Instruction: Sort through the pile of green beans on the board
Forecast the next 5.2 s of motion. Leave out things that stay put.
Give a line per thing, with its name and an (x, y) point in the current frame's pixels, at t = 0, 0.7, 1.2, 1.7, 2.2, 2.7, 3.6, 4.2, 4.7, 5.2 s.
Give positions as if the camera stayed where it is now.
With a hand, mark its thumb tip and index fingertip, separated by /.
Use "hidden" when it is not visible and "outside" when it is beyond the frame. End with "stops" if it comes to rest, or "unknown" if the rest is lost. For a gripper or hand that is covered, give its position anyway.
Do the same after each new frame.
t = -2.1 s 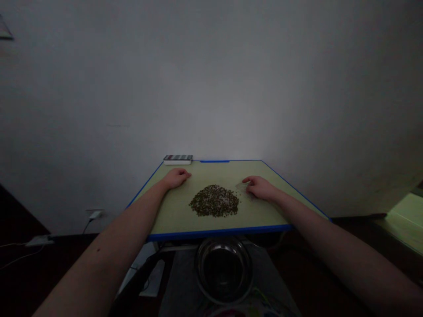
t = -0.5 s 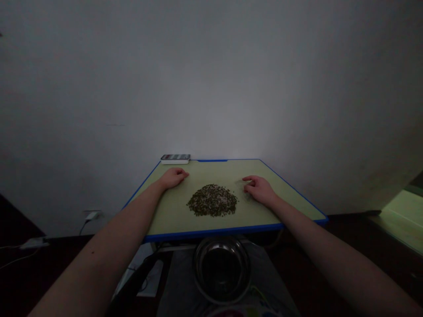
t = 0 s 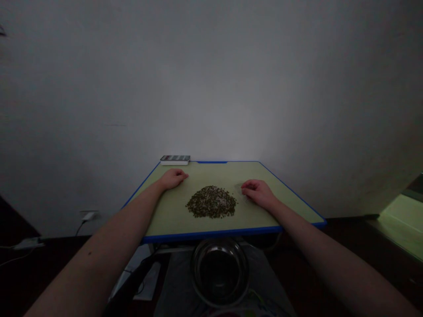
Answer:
clear plastic scraper: (239, 189) (238, 186) (240, 193) (242, 198) (241, 202) (240, 207) (241, 210) (248, 210) stops
right hand: (243, 190)/(242, 190) (242, 194)/(238, 185) (246, 196)/(243, 195) (251, 202)/(242, 197) (247, 205)/(237, 198) (247, 208)/(236, 202) (249, 210)/(238, 205) (256, 212)/(245, 207) (255, 214)/(245, 210) (255, 212)/(244, 206)

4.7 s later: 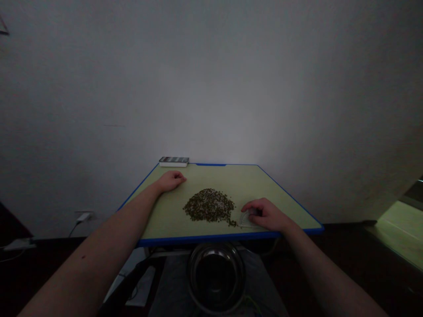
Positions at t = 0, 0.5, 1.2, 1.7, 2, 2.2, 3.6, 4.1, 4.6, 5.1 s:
clear plastic scraper: (246, 217) (246, 214) (239, 216) (238, 215) (237, 216) (236, 217) (243, 223) (228, 226) stops
right hand: (253, 218)/(242, 214) (252, 216)/(241, 210) (246, 217)/(234, 209) (244, 216)/(234, 209) (243, 217)/(233, 210) (241, 218)/(230, 210) (249, 223)/(243, 217) (235, 225)/(229, 217) (237, 227)/(231, 219) (238, 228)/(229, 221)

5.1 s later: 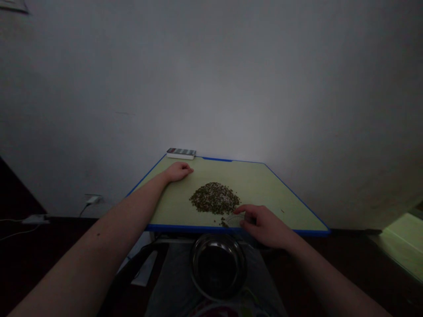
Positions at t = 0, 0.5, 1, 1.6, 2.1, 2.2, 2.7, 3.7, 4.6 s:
clear plastic scraper: (234, 219) (232, 217) (231, 213) (228, 210) (222, 215) (222, 217) (225, 219) (253, 207) (246, 209)
right hand: (244, 222)/(235, 215) (241, 216)/(231, 210) (240, 212)/(226, 205) (236, 208)/(223, 204) (231, 211)/(218, 209) (232, 213)/(218, 210) (234, 215)/(220, 213) (260, 207)/(257, 206) (252, 209)/(246, 205)

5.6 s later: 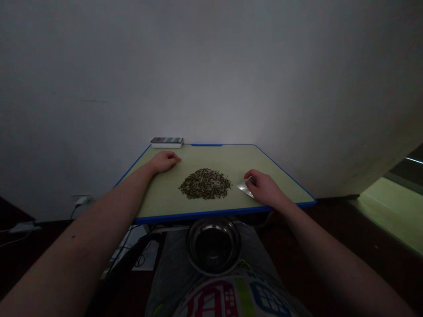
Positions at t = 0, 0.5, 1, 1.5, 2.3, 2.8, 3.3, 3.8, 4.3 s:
clear plastic scraper: (245, 188) (246, 167) (241, 182) (237, 182) (240, 188) (239, 187) (234, 187) (235, 191) (231, 195)
right hand: (247, 182)/(244, 179) (248, 168)/(246, 165) (248, 185)/(240, 180) (245, 184)/(236, 178) (244, 189)/(235, 184) (244, 189)/(235, 184) (239, 189)/(229, 184) (241, 193)/(232, 188) (238, 197)/(229, 191)

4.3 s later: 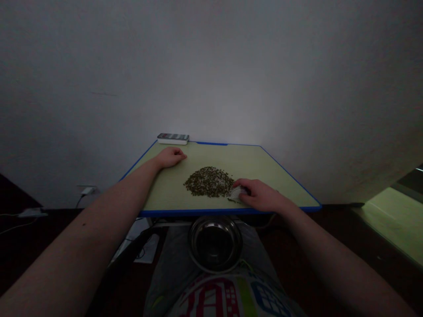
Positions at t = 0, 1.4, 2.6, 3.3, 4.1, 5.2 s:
clear plastic scraper: (236, 195) (221, 194) (245, 187) (239, 194) (237, 192) (236, 190)
right hand: (243, 196)/(233, 190) (227, 196)/(218, 189) (257, 191)/(250, 186) (248, 196)/(241, 197) (246, 194)/(239, 195) (243, 193)/(236, 193)

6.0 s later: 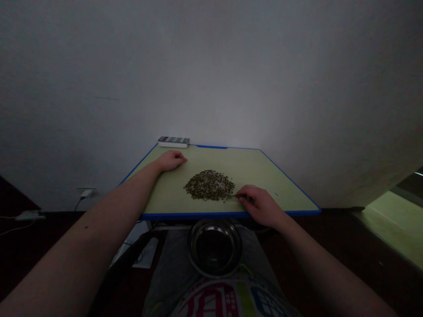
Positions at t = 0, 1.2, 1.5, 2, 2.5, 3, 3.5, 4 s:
clear plastic scraper: (235, 196) (238, 192) (229, 214) (231, 206) (248, 190) (239, 198) (249, 187) (239, 192)
right hand: (242, 199)/(236, 199) (245, 196)/(238, 191) (240, 221)/(231, 215) (240, 218)/(230, 210) (257, 195)/(251, 191) (248, 204)/(238, 200) (256, 190)/(250, 187) (247, 197)/(240, 193)

